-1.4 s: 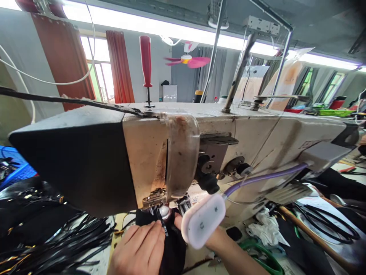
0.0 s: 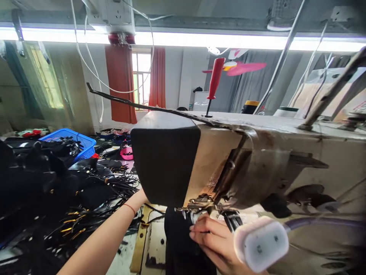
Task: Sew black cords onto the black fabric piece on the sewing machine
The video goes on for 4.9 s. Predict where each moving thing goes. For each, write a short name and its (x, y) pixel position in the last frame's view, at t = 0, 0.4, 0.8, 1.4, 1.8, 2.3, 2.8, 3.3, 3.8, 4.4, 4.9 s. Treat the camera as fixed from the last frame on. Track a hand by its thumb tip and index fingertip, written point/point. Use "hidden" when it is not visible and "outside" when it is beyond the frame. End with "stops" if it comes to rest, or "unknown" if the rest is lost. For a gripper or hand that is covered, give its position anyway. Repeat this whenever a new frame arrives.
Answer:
black fabric piece: (184, 244) (185, 247) (187, 257) (188, 253) (195, 254) (193, 253) (192, 253) (192, 251) (192, 248) (189, 251) (180, 260)
thin black cord: hidden (156, 210) (158, 223) (164, 221) (181, 220) hidden hidden hidden hidden hidden hidden
right hand: (199, 240)/(188, 239) (202, 243)/(189, 240) (205, 242)/(191, 240) (204, 240)/(189, 225) (208, 238)/(190, 221) (204, 237)/(190, 219) (202, 239)/(189, 218) (204, 241)/(190, 219) (207, 237)/(192, 217) (205, 237)/(191, 218) (194, 243)/(190, 235)

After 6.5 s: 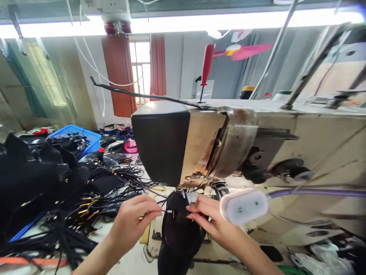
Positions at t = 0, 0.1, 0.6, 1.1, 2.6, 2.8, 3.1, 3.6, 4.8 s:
black fabric piece: (180, 235) (181, 231) (182, 222) (187, 224) (180, 221) (177, 227) (176, 229) (177, 229) (180, 220)
short black strap: (169, 212) (177, 202) (184, 198) hidden hidden hidden hidden hidden hidden
thin black cord: hidden hidden hidden hidden hidden hidden (139, 207) (136, 201) (156, 214)
left hand: (157, 209)/(161, 213) (170, 201)/(171, 206) (180, 195)/(179, 198) (176, 205)/(186, 203) (152, 189)/(152, 192) (128, 198)/(130, 201) (140, 202)/(136, 203) (138, 198)/(135, 199) (182, 194)/(181, 198)
right hand: (190, 214)/(188, 212) (192, 216)/(189, 211) (196, 211)/(188, 200) (197, 209)/(188, 196) (197, 209)/(188, 197) (191, 215)/(190, 214) (190, 219)/(190, 219) (190, 217)/(190, 220) (191, 214)/(187, 206)

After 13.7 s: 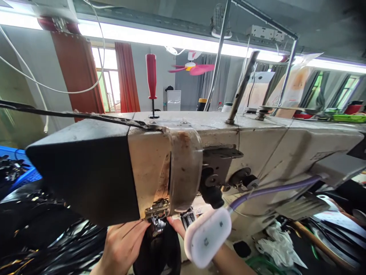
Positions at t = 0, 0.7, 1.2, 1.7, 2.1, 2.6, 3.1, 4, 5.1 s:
black fabric piece: (159, 251) (165, 266) (155, 272) outside outside outside outside outside outside
small metal thread snips: hidden (215, 269) (215, 269) (215, 269) (215, 269) (216, 272) (211, 270) (173, 218) outside

